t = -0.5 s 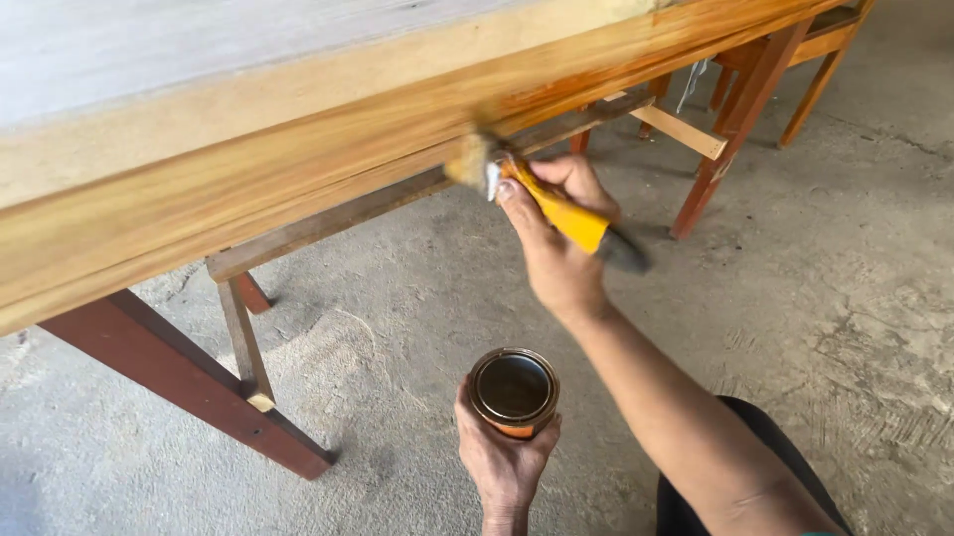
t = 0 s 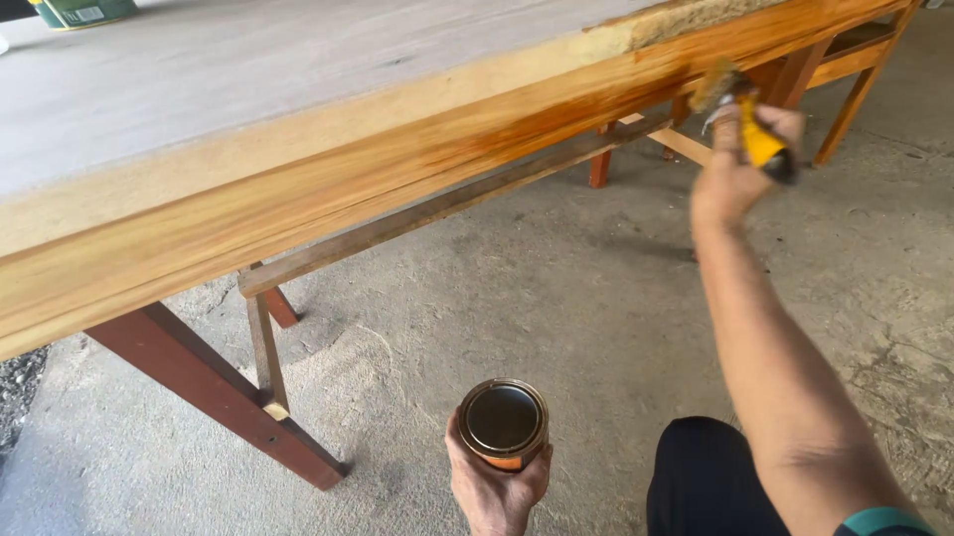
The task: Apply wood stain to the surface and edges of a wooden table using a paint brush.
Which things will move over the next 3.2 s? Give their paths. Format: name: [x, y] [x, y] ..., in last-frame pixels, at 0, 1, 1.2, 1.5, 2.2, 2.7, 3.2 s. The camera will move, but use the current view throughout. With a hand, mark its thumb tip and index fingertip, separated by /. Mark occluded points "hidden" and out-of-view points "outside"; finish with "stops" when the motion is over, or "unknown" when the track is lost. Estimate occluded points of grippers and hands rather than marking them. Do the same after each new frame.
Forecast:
yellow-handled paint brush: [747, 127] [548, 407] [545, 424] [550, 415] [571, 347] [579, 165] [645, 132]
open can of wood stain: [502, 424] [537, 417] [537, 434] [529, 420] [522, 418] [503, 419] [495, 423]
left hand: [546, 445]/[463, 402] [574, 438]/[498, 393] [575, 449]/[497, 410] [562, 439]/[485, 400] [550, 439]/[467, 405] [542, 431]/[455, 409] [536, 437]/[447, 410]
right hand: [718, 113]/[733, 120] [547, 422]/[535, 405] [540, 437]/[540, 420] [549, 438]/[564, 420] [550, 359]/[567, 362] [543, 170]/[547, 173] [606, 121]/[627, 123]

